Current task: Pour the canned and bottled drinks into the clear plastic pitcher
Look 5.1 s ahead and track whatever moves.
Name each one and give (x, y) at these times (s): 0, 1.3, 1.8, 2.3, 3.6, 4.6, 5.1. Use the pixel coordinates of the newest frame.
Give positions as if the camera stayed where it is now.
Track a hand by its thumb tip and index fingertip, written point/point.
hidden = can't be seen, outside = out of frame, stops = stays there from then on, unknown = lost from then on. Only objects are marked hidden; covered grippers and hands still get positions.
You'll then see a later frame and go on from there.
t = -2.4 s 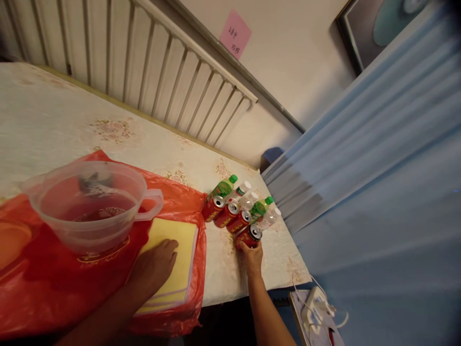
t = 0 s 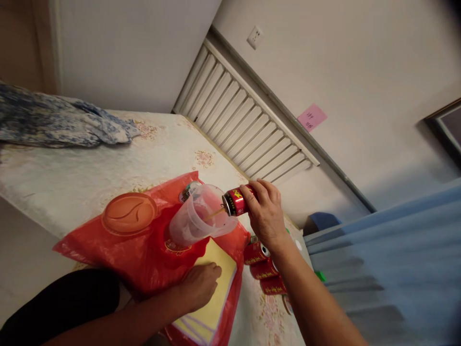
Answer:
red can with black rim: (238, 200) (229, 193) (219, 188) (209, 183) stops
red drink can: (273, 285) (273, 285) (273, 285) (273, 285) (280, 284) (258, 218) (244, 206)
left hand: (212, 283)/(217, 284) (211, 284)/(217, 285) (211, 287)/(217, 287) (214, 279)/(219, 281) (216, 274)/(218, 276) (214, 279)/(219, 279) (213, 280)/(218, 280)
right hand: (248, 199)/(238, 187) (220, 197)/(226, 191) unknown

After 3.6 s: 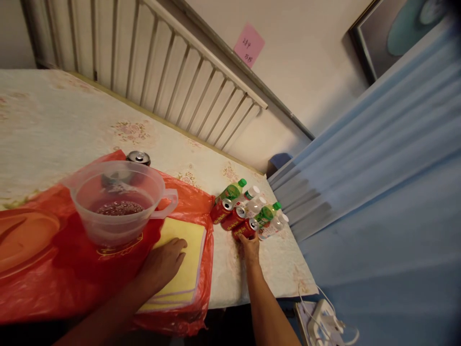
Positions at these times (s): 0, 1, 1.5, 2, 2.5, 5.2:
red drink can: (246, 229) (191, 185) (161, 178) (152, 179) (146, 178) hidden
left hand: (180, 252)/(185, 251) (177, 258)/(184, 255) stops
right hand: (240, 233)/(247, 228) (201, 196)/(199, 170) (186, 176)/(169, 159) (178, 172)/(157, 159) (175, 171)/(151, 159) unknown

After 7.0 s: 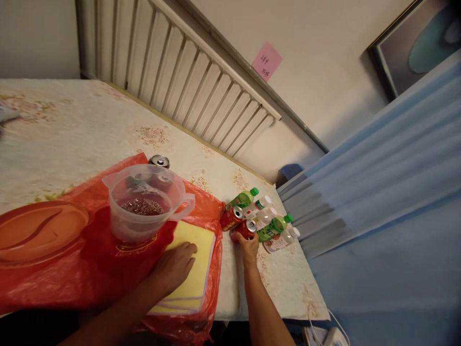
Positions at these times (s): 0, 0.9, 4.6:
red drink can: (245, 231) (242, 240) (176, 184)
right hand: (238, 232)/(247, 230) (237, 241)/(249, 235) (188, 179)/(169, 169)

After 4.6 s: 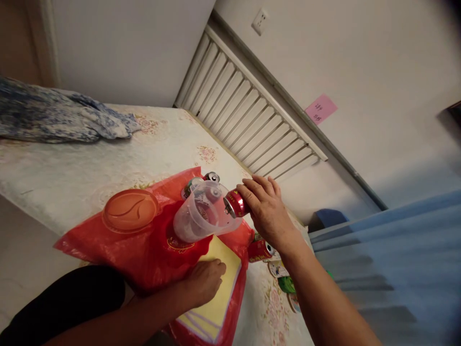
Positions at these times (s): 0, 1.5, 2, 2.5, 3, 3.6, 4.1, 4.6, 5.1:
red drink can: (238, 202) (225, 191) stops
red drink can: (260, 251) (260, 251) (260, 251) (261, 249) (263, 253) (264, 214) (247, 202) stops
right hand: (247, 200)/(235, 188) (220, 198)/(226, 190) (256, 260)/(261, 258) (255, 254)/(263, 249) (255, 255)/(264, 250) (261, 223)/(271, 206) (256, 205)/(254, 186) (258, 203)/(253, 186) (257, 202)/(249, 186)

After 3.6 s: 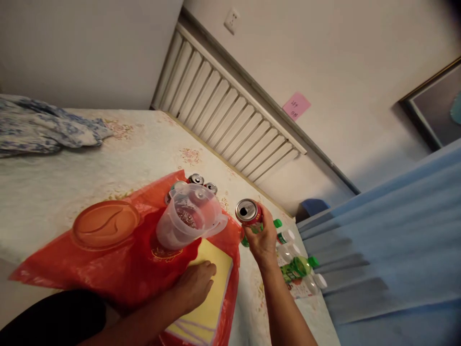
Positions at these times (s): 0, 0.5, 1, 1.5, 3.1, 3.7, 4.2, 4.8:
red drink can: (249, 212) (230, 202) (229, 202) (227, 202) (226, 201) (222, 208) (217, 210) (211, 211)
right hand: (247, 221)/(255, 204) (240, 205)/(236, 186) (241, 202)/(234, 186) (240, 201)/(230, 186) (237, 201)/(230, 186) (215, 216)/(216, 208) (209, 221)/(215, 209) (274, 307)/(273, 295)

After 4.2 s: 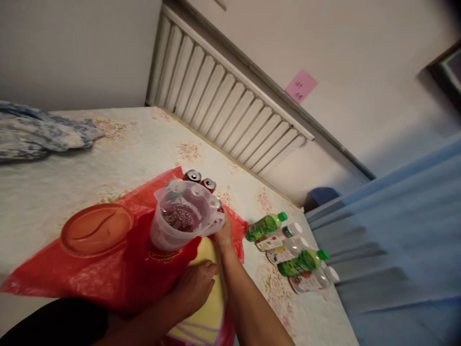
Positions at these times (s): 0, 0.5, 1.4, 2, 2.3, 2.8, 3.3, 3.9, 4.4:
clear bottle with white label: (312, 281) (312, 281) (317, 288) (289, 341) (279, 342) (254, 321) (248, 327) (251, 255) (251, 209)
white bottle cap: (333, 275) (333, 275) (330, 278) (291, 321) (282, 341) (247, 325) (240, 345) hidden hidden
left hand: (209, 281)/(215, 280) (209, 272)/(211, 272) (207, 273)/(209, 277) (279, 329)/(292, 300) (271, 334)/(267, 314) (244, 306)/(240, 283) (229, 328)/(236, 306) (205, 300)/(191, 304) (188, 299)/(182, 295)
right hand: (208, 219)/(214, 206) (281, 303)/(279, 290) (310, 281)/(312, 281) (269, 345)/(270, 303) outside/(258, 303) (237, 333)/(237, 288) (232, 339)/(230, 295) (246, 269)/(244, 238) (246, 216)/(242, 194)

